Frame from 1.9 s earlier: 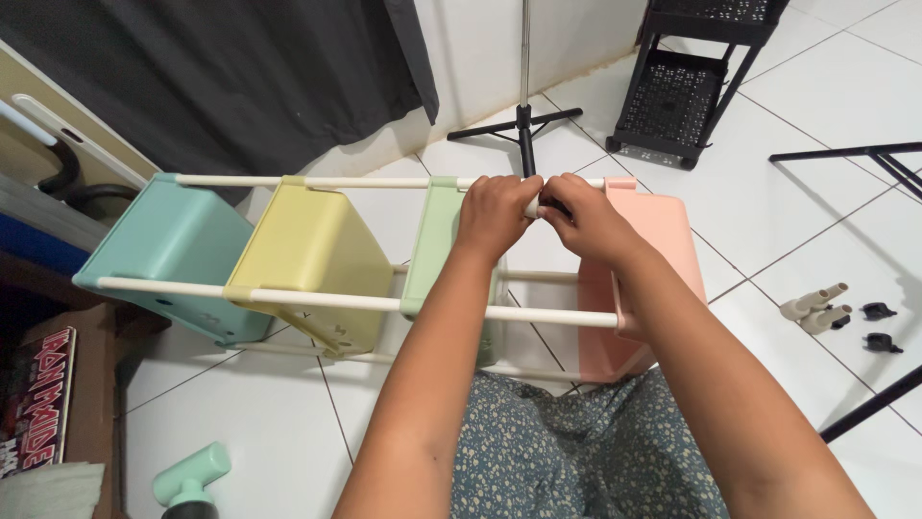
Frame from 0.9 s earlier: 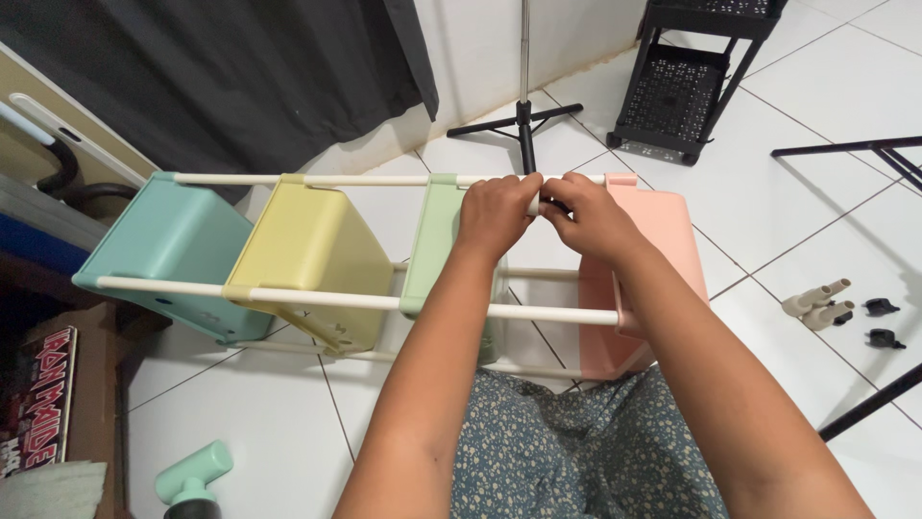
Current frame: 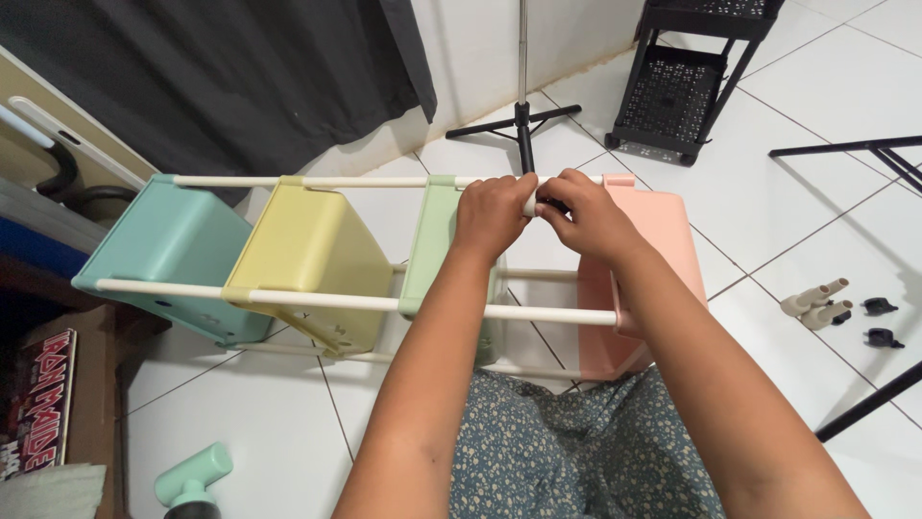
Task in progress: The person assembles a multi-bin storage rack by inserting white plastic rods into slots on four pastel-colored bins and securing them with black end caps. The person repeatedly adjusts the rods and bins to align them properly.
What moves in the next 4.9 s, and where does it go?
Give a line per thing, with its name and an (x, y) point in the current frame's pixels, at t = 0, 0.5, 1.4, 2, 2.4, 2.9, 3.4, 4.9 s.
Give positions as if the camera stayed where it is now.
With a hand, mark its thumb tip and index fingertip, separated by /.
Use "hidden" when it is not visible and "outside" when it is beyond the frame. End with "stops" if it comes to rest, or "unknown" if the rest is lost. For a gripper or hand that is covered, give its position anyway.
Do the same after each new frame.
black caster wheel: (552, 203) (555, 196) (555, 201) (553, 201) (553, 202) (552, 201) (552, 199) (571, 187)
right hand: (539, 210)/(541, 200) (539, 211)/(540, 189) (540, 210)/(540, 194) (542, 210)/(538, 195) (542, 209)/(534, 193) (541, 210)/(534, 193) (540, 209)/(536, 194) (553, 189)/(556, 177)

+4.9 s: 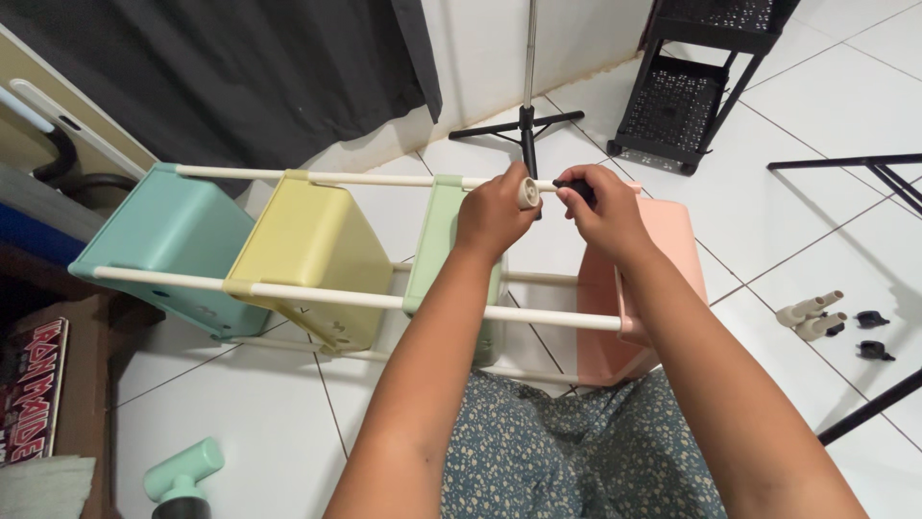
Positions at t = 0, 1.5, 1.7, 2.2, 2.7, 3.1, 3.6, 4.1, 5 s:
white plastic caster socket: (527, 193) (724, 148) (800, 181) (857, 265) (808, 294) (811, 299) (810, 291) stops
black caster wheel: (578, 190) (777, 157) (854, 209) (875, 326) (856, 350) (846, 335) (848, 327) (826, 317) (826, 317)
left hand: (540, 200)/(521, 182) (728, 134)/(717, 127) (806, 157)/(803, 153) (881, 227)/(880, 222) (842, 260)/(849, 254) (839, 271)/(858, 260) (847, 265)/(855, 251) (863, 273)/(869, 260) (527, 270)/(525, 254)
right hand: (560, 192)/(563, 180) (793, 148)/(802, 125) (866, 198)/(896, 184) (882, 311)/(913, 307) (864, 325)/(888, 326) (855, 316)/(876, 311) (853, 321)/(860, 307) (877, 298)/(897, 279) (574, 326)/(577, 290)

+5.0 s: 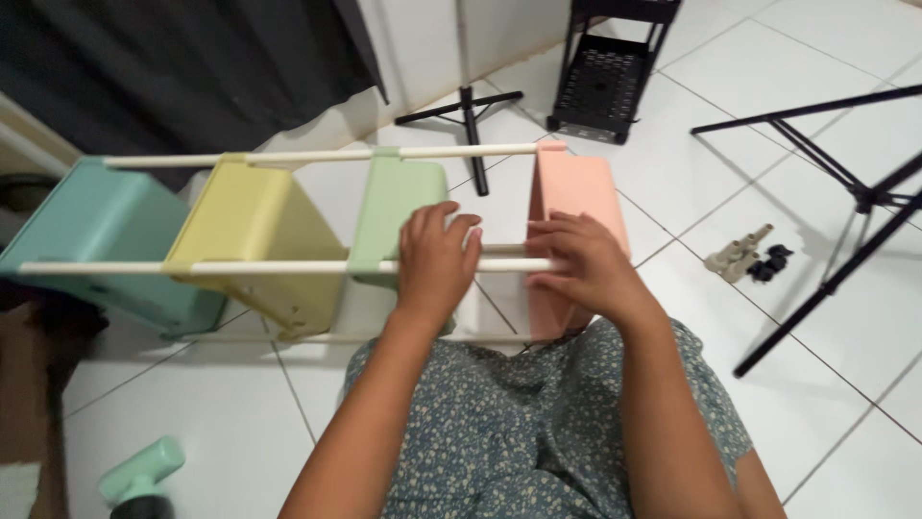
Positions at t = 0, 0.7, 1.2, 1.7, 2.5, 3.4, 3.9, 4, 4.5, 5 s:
left hand: (479, 233)/(476, 219) (555, 232)/(536, 217) (551, 232)/(535, 219) (551, 232)/(537, 221) (553, 234)/(539, 225) (400, 192)/(360, 171) (397, 195)/(368, 205) (399, 195)/(368, 205) (398, 197)/(369, 207) (391, 194)/(370, 204)
right hand: (529, 282)/(528, 248) (543, 235)/(532, 204) (542, 238)/(534, 207) (544, 241)/(535, 211) (543, 240)/(537, 212) (473, 249)/(485, 213) (421, 251)/(452, 236) (422, 252)/(457, 236) (421, 251)/(455, 227) (420, 247)/(453, 229)

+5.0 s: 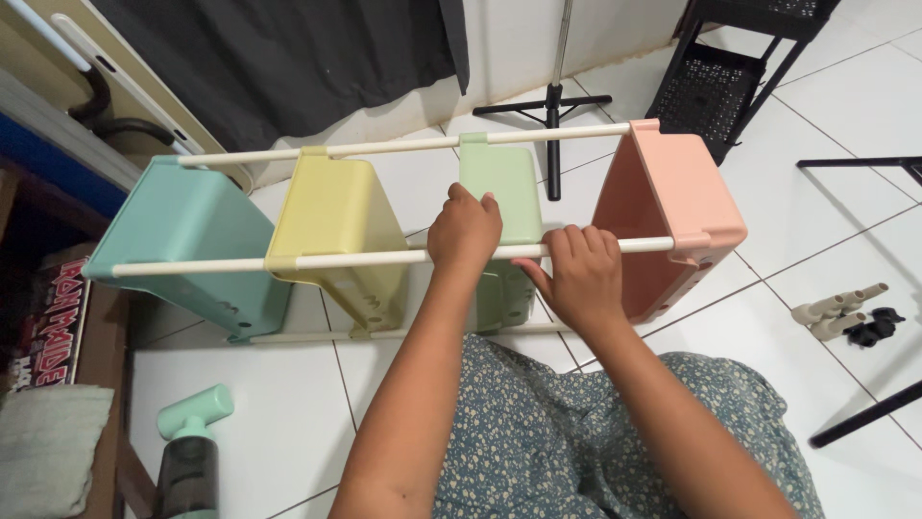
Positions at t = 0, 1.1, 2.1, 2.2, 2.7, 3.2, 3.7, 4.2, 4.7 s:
right hand: (515, 262)/(553, 248) (500, 273)/(508, 248) (490, 267)/(527, 244) (490, 267)/(527, 241) (519, 264)/(557, 249) (521, 260)/(556, 254) (521, 260)/(555, 243) (521, 258)/(553, 245) (520, 260)/(548, 257)

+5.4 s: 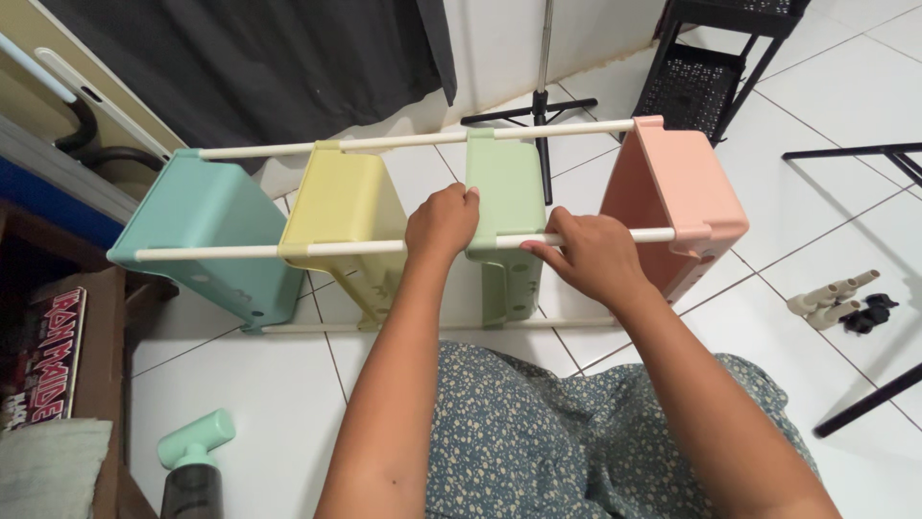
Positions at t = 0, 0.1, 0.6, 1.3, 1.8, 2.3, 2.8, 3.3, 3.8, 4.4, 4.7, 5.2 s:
right hand: (526, 247)/(558, 236) (525, 245)/(554, 231) (516, 248)/(558, 235) (516, 246)/(559, 240) (520, 247)/(554, 234) (509, 253)/(553, 238) (507, 252)/(556, 241) (506, 262)/(560, 249) (514, 245)/(550, 231) (515, 240)/(553, 228) (513, 246)/(556, 227) (513, 258)/(519, 229)

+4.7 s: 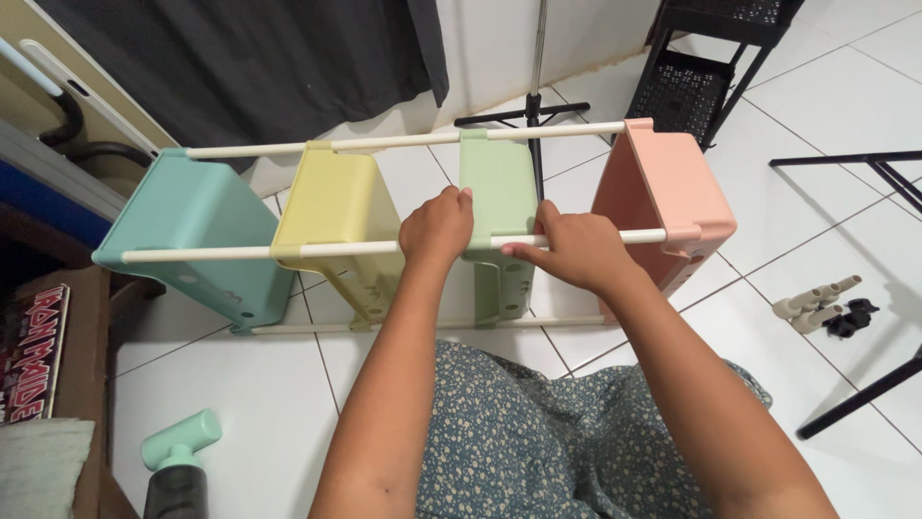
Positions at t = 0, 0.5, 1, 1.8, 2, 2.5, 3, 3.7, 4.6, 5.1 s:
right hand: (506, 250)/(549, 232) (506, 262)/(512, 233) (486, 250)/(489, 228) (494, 257)/(542, 203) (496, 259)/(535, 205) (508, 260)/(530, 206) (513, 258)/(529, 208) (504, 249)/(537, 214) (507, 248)/(547, 233) (509, 248)/(545, 236)

